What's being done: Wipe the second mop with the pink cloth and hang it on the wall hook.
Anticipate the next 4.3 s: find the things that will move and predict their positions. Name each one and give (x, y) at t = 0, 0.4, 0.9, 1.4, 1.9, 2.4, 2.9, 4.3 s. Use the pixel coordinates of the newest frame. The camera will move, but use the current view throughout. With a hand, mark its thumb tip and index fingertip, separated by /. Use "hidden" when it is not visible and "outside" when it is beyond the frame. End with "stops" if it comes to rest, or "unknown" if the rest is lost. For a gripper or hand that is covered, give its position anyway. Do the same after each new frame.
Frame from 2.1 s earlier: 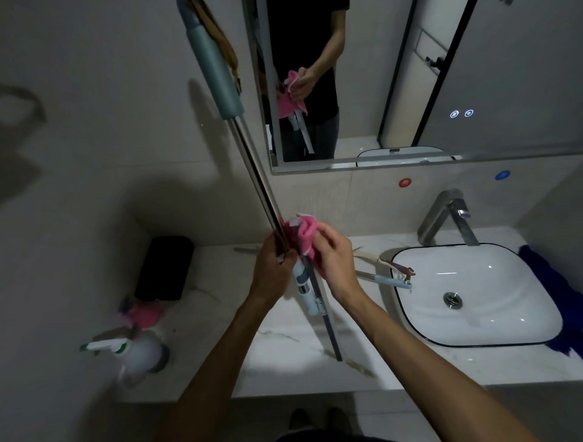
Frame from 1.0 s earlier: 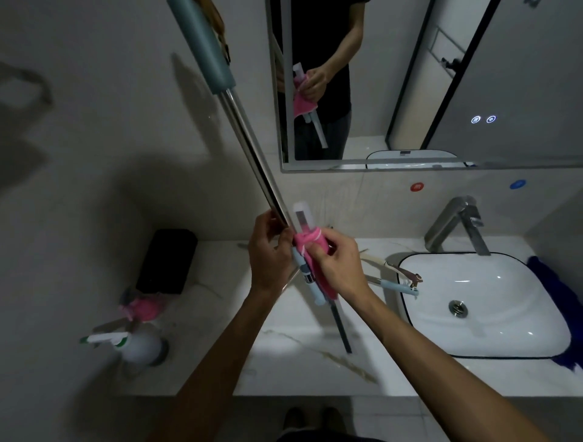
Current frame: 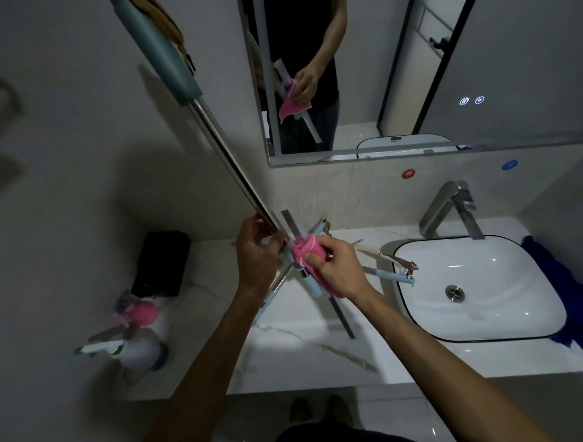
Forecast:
teal-handled steel mop: (271, 224) (271, 225) (252, 231) (267, 250) (282, 242) (311, 244) (312, 253) (275, 264)
pink cloth: (310, 252) (304, 236) (335, 222) (365, 197) (364, 207) (336, 226) (334, 229) (290, 237)
left hand: (283, 232)/(273, 217) (287, 235)/(279, 223) (260, 233)/(238, 222) (288, 257)/(288, 239) (311, 237)/(304, 221) (322, 237)/(319, 226) (310, 202)/(307, 182) (266, 210)/(265, 200)
right hand: (303, 254)/(300, 245) (299, 236)/(296, 230) (338, 217)/(335, 213) (367, 187)/(365, 182) (372, 198)/(366, 192) (331, 212)/(327, 207) (327, 214)/(323, 207) (281, 222)/(277, 219)

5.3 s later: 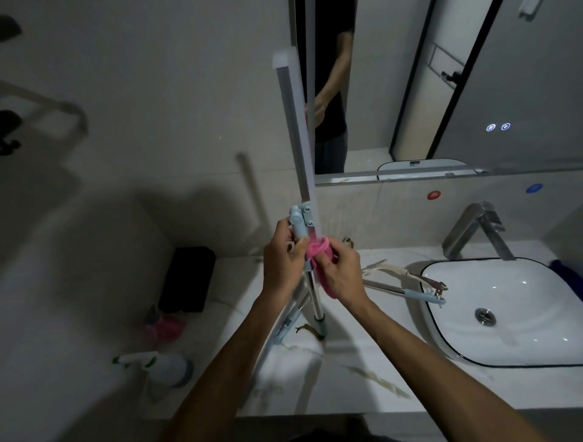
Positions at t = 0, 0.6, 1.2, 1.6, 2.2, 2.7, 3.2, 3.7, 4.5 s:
teal-handled steel mop: (310, 275) (323, 256) (332, 245) (330, 248) (337, 282) (344, 249) (345, 254) (349, 259) (349, 251)
pink cloth: (320, 256) (338, 269) (335, 195) (340, 174) (350, 204) (356, 170) (366, 172) (350, 188) (353, 129)
left hand: (306, 238)/(300, 221) (323, 242)/(323, 231) (327, 213)/(322, 205) (323, 195)/(326, 193) (344, 233)/(347, 231) (349, 196)/(352, 194) (354, 213)/(346, 198) (349, 211)/(345, 200) (339, 205)/(337, 209)
right hand: (311, 245)/(309, 247) (330, 255)/(333, 269) (333, 195)/(330, 188) (341, 162)/(337, 156) (343, 203)/(343, 197) (355, 167)/(357, 155) (363, 164)/(367, 149) (346, 183)/(345, 173) (355, 123)/(355, 118)

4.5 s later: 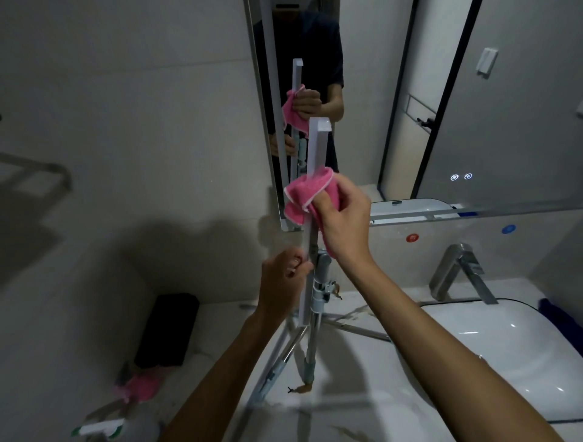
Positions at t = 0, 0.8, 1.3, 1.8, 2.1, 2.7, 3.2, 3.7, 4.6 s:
teal-handled steel mop: (317, 308) (285, 311) (281, 316) (280, 323) (279, 319) (276, 318) (269, 301) (291, 318) (303, 338)
pink cloth: (310, 193) (301, 261) (293, 267) (291, 280) (295, 284) (301, 317) (297, 303) (302, 296) (313, 365)
left hand: (307, 261)/(303, 266) (276, 261)/(271, 257) (275, 265)/(270, 264) (271, 274)/(276, 280) (272, 277)/(278, 282) (277, 297)/(273, 307) (260, 279)/(259, 284) (287, 289)/(288, 291) (304, 308)/(300, 306)
right hand: (311, 189)/(312, 183) (288, 256)/(286, 246) (277, 266)/(279, 256) (275, 291)/(278, 282) (280, 283)/(282, 284) (287, 316)/(294, 322) (283, 312)/(287, 309) (298, 294)/(294, 290) (320, 352)/(311, 340)

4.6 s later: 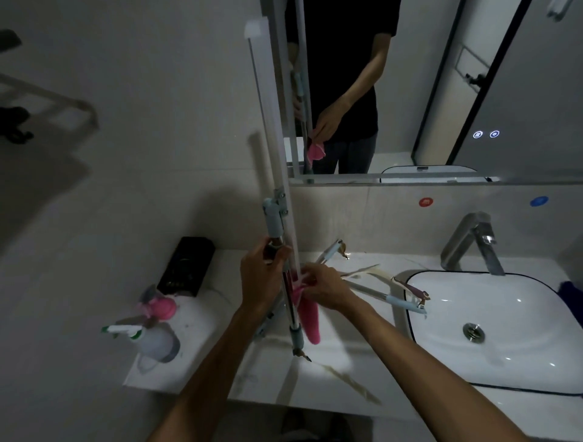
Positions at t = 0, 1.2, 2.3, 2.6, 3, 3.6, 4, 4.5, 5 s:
teal-handled steel mop: (284, 273) (277, 315) outside outside outside outside outside outside hidden
pink cloth: (307, 310) (313, 367) (313, 367) (313, 367) (313, 367) (313, 367) (313, 367) (313, 367) hidden
left hand: (288, 247)/(285, 245) (266, 323)/(272, 324) outside outside unknown
right hand: (303, 291)/(297, 280) (272, 329)/(275, 317) outside outside outside unknown

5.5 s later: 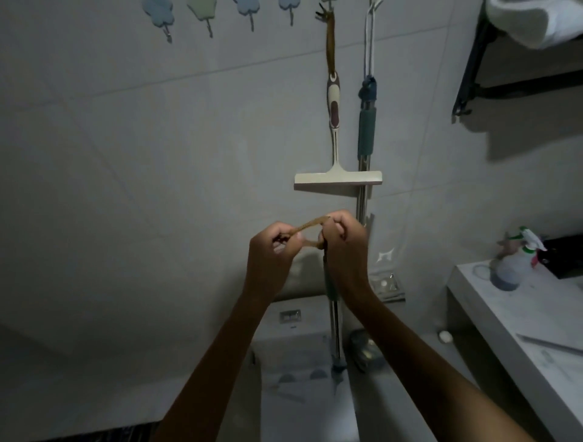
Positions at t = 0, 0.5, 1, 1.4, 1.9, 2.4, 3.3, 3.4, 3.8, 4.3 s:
teal-handled steel mop: (335, 328) (294, 308) (294, 285) (309, 245) (299, 203) (302, 191) (315, 205) stops
left hand: (296, 236)/(297, 244) (261, 172)/(252, 156) (266, 160)/(273, 162) (257, 95)/(263, 97) (263, 33)/(268, 32) (273, 22)/(278, 23) (278, 75)/(282, 78) (275, 93)/(275, 92) (285, 167)/(278, 160) (310, 259)/(306, 246)
right hand: (329, 223)/(322, 233) (275, 173)/(272, 180) (281, 130)/(277, 137) (282, 68)/(276, 75) (289, 12)/(283, 20) (302, 7)/(294, 13) (307, 66)/(302, 65) (311, 80)/(309, 78) (315, 159)/(320, 139) (341, 254)/(349, 228)

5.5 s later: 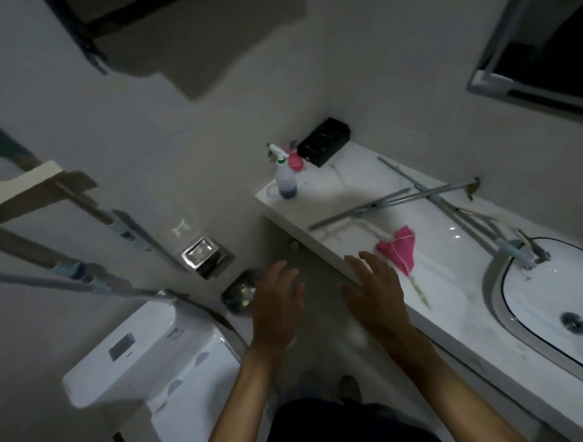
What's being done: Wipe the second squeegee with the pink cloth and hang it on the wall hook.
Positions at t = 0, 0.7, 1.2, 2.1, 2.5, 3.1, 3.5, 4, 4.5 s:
pink cloth: (399, 249) (399, 249) (399, 249) (415, 242) (445, 231) (522, 241) (538, 266) (538, 253) (563, 174)
cream squeegee with brown grip: (496, 225) (496, 225) (496, 225) (496, 225) (496, 225) (496, 225) (508, 233) (499, 223) (489, 169)
left hand: (298, 285)/(294, 272) (387, 199)/(387, 200) (413, 207)/(406, 214) (424, 225)/(423, 230) (450, 198)/(451, 200) (498, 219)/(506, 218) (512, 234)/(526, 233) (513, 224)/(521, 220) (515, 152)/(517, 151)
right hand: (341, 288)/(348, 258) (415, 225)/(427, 211) (437, 224)/(446, 217) (427, 228)/(434, 226) (461, 216)/(457, 216) (542, 225)/(541, 224) (578, 253)/(570, 255) (576, 244)/(571, 241) outside

